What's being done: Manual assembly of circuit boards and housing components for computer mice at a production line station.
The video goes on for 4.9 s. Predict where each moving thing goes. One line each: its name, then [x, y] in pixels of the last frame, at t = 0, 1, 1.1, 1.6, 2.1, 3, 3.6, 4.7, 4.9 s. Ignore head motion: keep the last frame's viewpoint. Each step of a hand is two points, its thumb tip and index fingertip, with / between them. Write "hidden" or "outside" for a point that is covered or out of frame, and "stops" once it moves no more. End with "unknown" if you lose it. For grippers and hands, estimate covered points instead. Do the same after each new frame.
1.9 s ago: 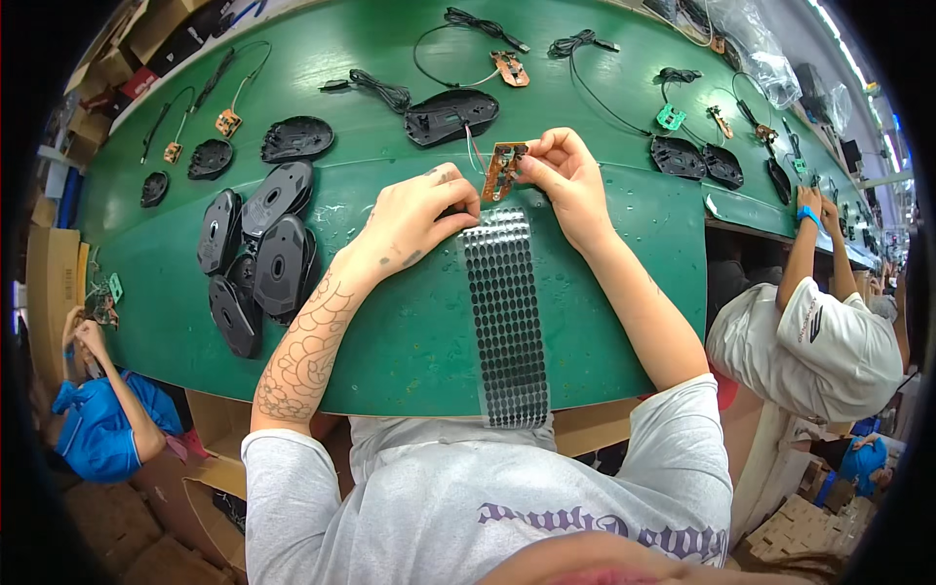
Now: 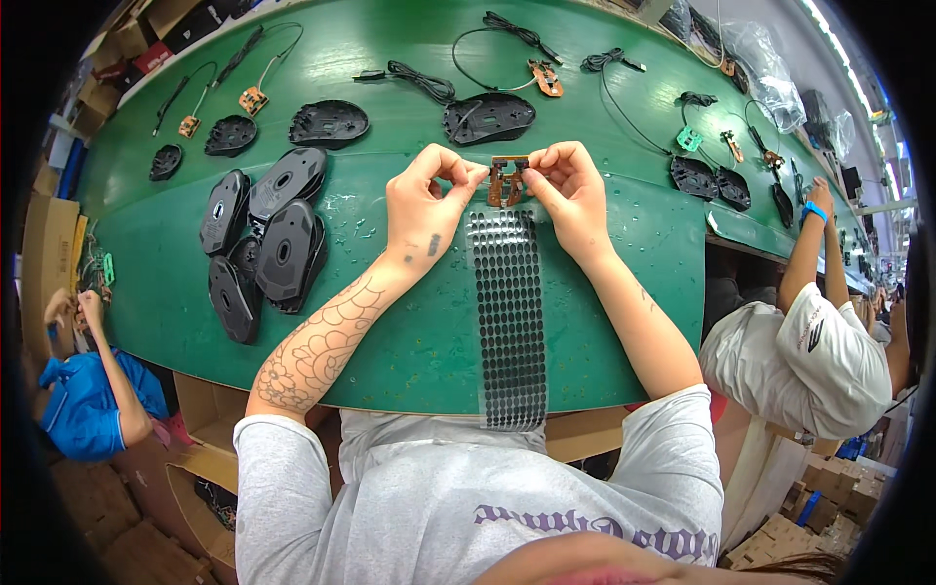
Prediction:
orange circuit board with cable: [507, 180] [499, 188] [500, 190] [504, 184] [502, 197] [487, 194] [483, 193] [390, 82] [397, 86]
left hand: [479, 179]/[464, 185] [477, 186]/[476, 181] [476, 187]/[481, 177] [482, 188]/[489, 171] [476, 202]/[485, 181] [461, 195]/[469, 178] [457, 190]/[463, 179] [382, 70]/[391, 68] [418, 142]/[419, 124]
right hand: [528, 181]/[543, 166] [519, 188]/[536, 177] [521, 186]/[539, 176] [525, 179]/[545, 170] [518, 191]/[537, 182] [502, 190]/[519, 182] [499, 188]/[516, 178] [485, 190]/[486, 178] [483, 201]/[484, 187]

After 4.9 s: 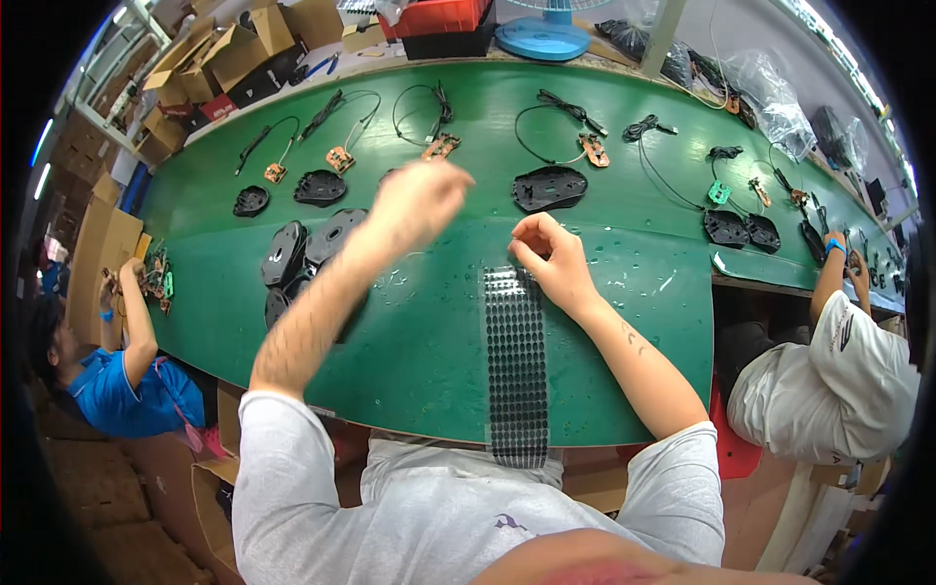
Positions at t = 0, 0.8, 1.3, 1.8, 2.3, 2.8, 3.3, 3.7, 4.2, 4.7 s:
orange circuit board with cable: [339, 158] [339, 158] [339, 158] [339, 158] [339, 158] [339, 158] [339, 158] [342, 159] [371, 116] [424, 164]
clear sheet of black oval stickers: [516, 367] [512, 363] [512, 360] [512, 373] [506, 373] [497, 378] [480, 359] stops
left hand: [460, 200]/[461, 184] [491, 319]/[488, 281] [491, 317]/[489, 279] [487, 321]/[485, 284] [481, 315]/[479, 280] [471, 315]/[473, 281] [318, 150]/[314, 162] [357, 149]/[340, 156] [363, 132]/[376, 128] [419, 191]/[429, 181]
right hand: [517, 252]/[519, 240] [516, 276]/[508, 259] [516, 273]/[509, 258] [511, 277]/[508, 265] [498, 272]/[496, 264] [492, 275]/[486, 266] [494, 257]/[494, 250] [494, 255]/[492, 249] [491, 251]/[492, 240] [497, 239]/[508, 227]

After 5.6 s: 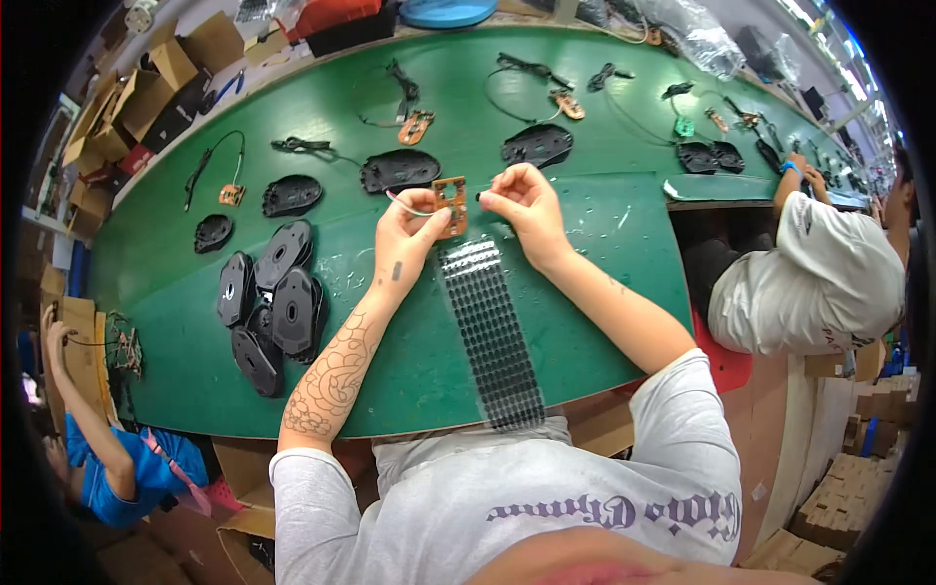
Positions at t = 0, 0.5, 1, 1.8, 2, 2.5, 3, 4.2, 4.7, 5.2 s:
orange circuit board with cable: [450, 206] [459, 215] [460, 215] [460, 219] [457, 220] [463, 206] [460, 208] [449, 204] [436, 224] [428, 228]
clear sheet of black oval stickers: [491, 335] [491, 335] [491, 335] [491, 335] [491, 335] [480, 335] [476, 334] [445, 338] [407, 346] [407, 346]
left hand: [443, 214]/[435, 201] [453, 229]/[446, 212] [454, 228]/[446, 212] [452, 235]/[450, 211] [451, 235]/[449, 211] [454, 262]/[451, 250] [452, 258]/[450, 251] [442, 258]/[445, 252] [408, 235]/[402, 228] [406, 234]/[396, 232]
right hand: [485, 203]/[503, 186] [484, 209]/[502, 193] [482, 208]/[500, 191] [480, 212]/[494, 194] [478, 213]/[489, 197] [486, 198]/[498, 192] [482, 202]/[493, 196] [472, 196]/[484, 192] [455, 212]/[467, 208] [447, 219]/[459, 214]

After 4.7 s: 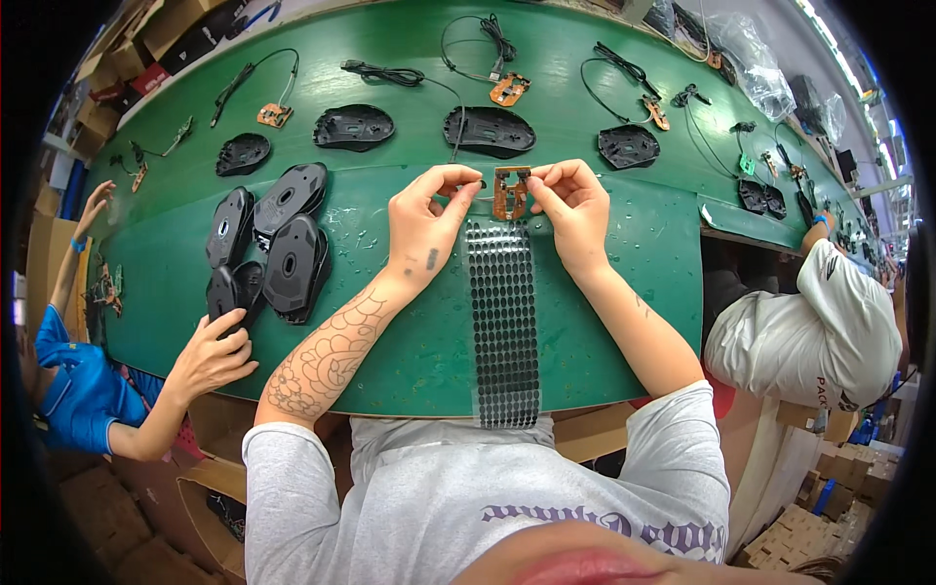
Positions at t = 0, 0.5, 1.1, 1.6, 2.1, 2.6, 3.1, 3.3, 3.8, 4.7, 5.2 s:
orange circuit board with cable: [510, 193] [499, 196] [484, 199] outside [361, 89] stops
orange circuit board with cable: [273, 114] [273, 114] [273, 114] [273, 114] [273, 114] [273, 114] [273, 114] [273, 114] [273, 114] [273, 114] [290, 101]
clear sheet of black oval stickers: [505, 325] [505, 325] [505, 325] [505, 325] [505, 325] [463, 324] [445, 321] [443, 323] [440, 332] [427, 322] [427, 322]
left hand: [475, 197]/[472, 188] [473, 196]/[463, 191] [462, 192]/[455, 181] outside [359, 79]/[366, 77] [453, 253]/[455, 226] [450, 252]/[447, 218] unknown
right hand: [532, 186]/[545, 185] [521, 191]/[535, 189] [509, 193]/[522, 189] [518, 199]/[522, 193] [474, 201]/[476, 193] [482, 207]/[483, 192] [481, 230]/[477, 215] [481, 230]/[478, 217] [482, 229]/[481, 221] [462, 214]/[475, 207] [448, 206]/[467, 199]

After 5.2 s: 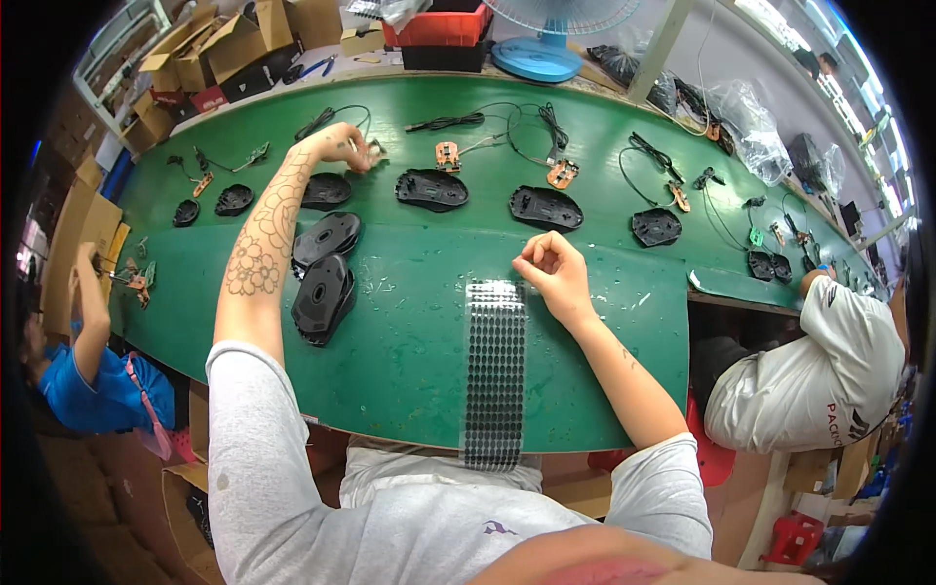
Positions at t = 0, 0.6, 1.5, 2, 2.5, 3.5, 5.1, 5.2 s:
orange circuit board with cable: [371, 151] [449, 202] [495, 259] [491, 259] [514, 232] [510, 233] [496, 238] [496, 238]
clear sheet of black oval stickers: [494, 374] [494, 374] [494, 374] [494, 374] [494, 374] [481, 359] [469, 350] [467, 348]
left hand: [359, 164]/[360, 154] [429, 205]/[425, 194] [486, 277]/[486, 258] [484, 279]/[485, 258] [484, 276]/[488, 259] [497, 279]/[497, 275] [474, 266]/[478, 263] [469, 259]/[470, 254]
right hand: [517, 270]/[534, 265] [510, 240]/[526, 239] [524, 258]/[552, 261] [517, 253]/[534, 255] [536, 234]/[530, 229] [537, 230]/[531, 226] [522, 232]/[515, 229] [521, 232]/[517, 229]

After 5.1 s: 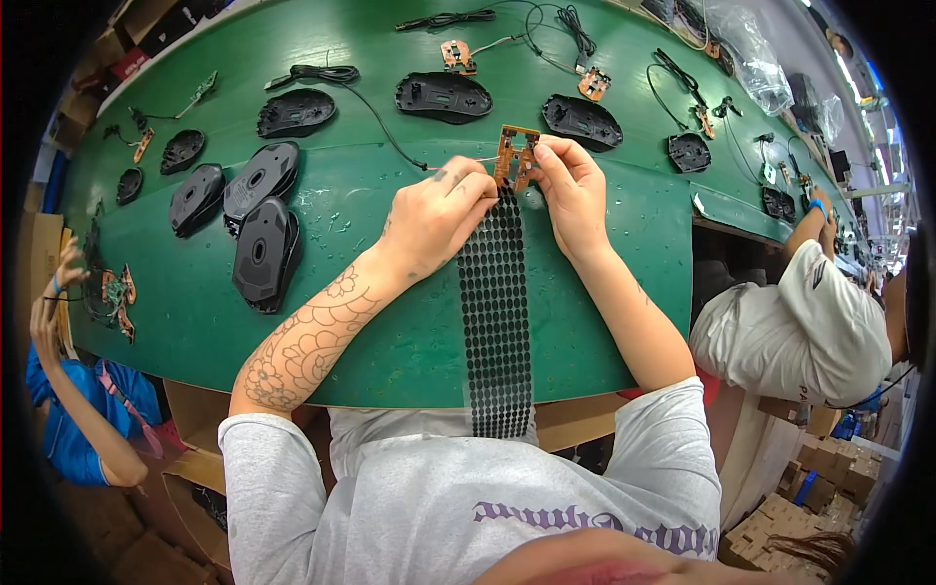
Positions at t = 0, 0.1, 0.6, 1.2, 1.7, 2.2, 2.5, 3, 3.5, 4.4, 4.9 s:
orange circuit board with cable: [516, 158] [515, 158] [521, 160] [493, 169] [478, 169] [469, 170] [467, 170] [460, 170] [452, 170] [441, 171] [433, 173]
clear sheet of black oval stickers: [494, 312] [493, 309] [453, 315] stops
left hand: [482, 197]/[488, 192] [475, 188]/[477, 181] [464, 175]/[465, 167] [448, 167]/[448, 158] [448, 177]/[449, 165] [439, 173]/[436, 164] [437, 173]/[430, 167] [431, 175]/[415, 178] [421, 175]/[406, 179] [410, 172]/[389, 181] [404, 170]/[406, 163]
right hand: [541, 153]/[531, 149] [540, 153]/[532, 150] [546, 151]/[542, 145] [516, 157]/[513, 152] [500, 165]/[499, 159] [491, 166]/[488, 159] [488, 165]/[486, 158] [482, 164]/[480, 160] [474, 161]/[473, 160] [463, 164]/[462, 159] [456, 167]/[453, 157]

